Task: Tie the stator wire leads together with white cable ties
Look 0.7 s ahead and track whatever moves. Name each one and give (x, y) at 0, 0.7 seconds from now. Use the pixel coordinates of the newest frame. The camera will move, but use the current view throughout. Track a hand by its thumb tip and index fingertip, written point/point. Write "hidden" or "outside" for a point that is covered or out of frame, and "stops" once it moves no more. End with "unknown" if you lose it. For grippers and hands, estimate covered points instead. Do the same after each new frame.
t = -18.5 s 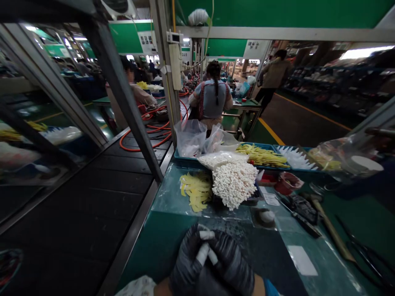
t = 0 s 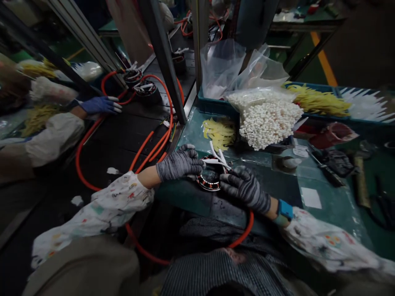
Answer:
left hand: (198, 173)/(200, 173) (239, 169)/(235, 160)
right hand: (223, 186)/(216, 187) (243, 187)/(239, 180)

